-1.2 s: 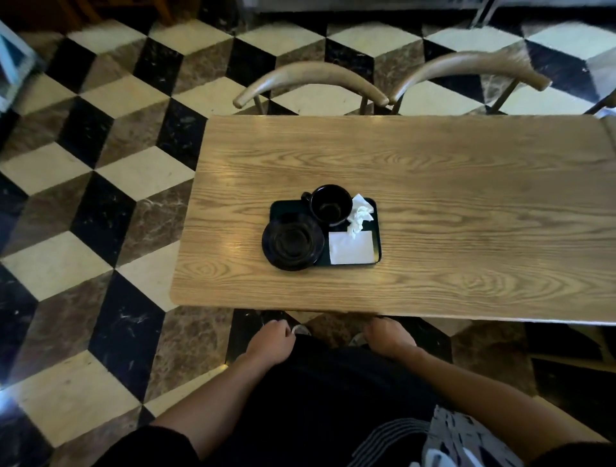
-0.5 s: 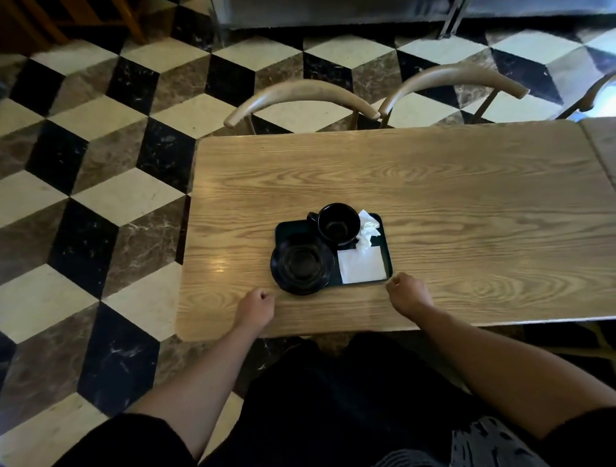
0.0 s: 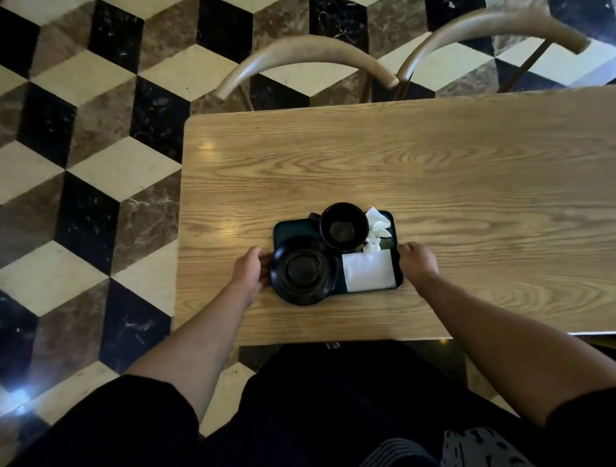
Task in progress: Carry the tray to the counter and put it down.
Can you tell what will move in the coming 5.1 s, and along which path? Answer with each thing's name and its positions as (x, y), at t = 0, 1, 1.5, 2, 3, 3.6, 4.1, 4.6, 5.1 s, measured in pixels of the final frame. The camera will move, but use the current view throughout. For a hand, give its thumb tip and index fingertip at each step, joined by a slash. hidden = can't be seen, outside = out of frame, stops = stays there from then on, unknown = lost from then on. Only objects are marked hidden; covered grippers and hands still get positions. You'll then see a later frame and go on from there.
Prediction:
dark green tray with black cup, saucer and napkins: (336, 254) (329, 270) (310, 313) (271, 379) (102, 442) (22, 317) (24, 190) (34, 78) outside
left hand: (260, 247)/(273, 257) (251, 248)/(275, 262) (237, 315)/(248, 316) (201, 426)/(215, 429) outside outside outside outside outside
right hand: (403, 248)/(399, 259) (394, 260)/(384, 262) (376, 295)/(367, 299) (324, 320)/(317, 327) (147, 368)/(146, 369) (71, 262)/(77, 263) (79, 156)/(87, 160) (92, 72)/(95, 77) outside/(132, 1)

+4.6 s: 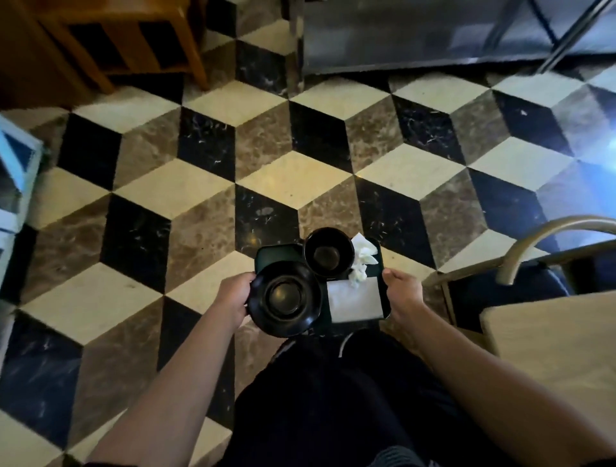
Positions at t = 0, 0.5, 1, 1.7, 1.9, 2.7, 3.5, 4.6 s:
dark green tray with black cup, saucer and napkins: (321, 283) (342, 182) (367, 99) outside outside outside outside outside
left hand: (256, 278)/(265, 278) (288, 168)/(297, 171) (321, 85)/(328, 87) outside outside outside outside outside
right hand: (386, 272)/(379, 273) (393, 176)/(386, 177) (415, 100)/(409, 105) outside outside outside outside outside

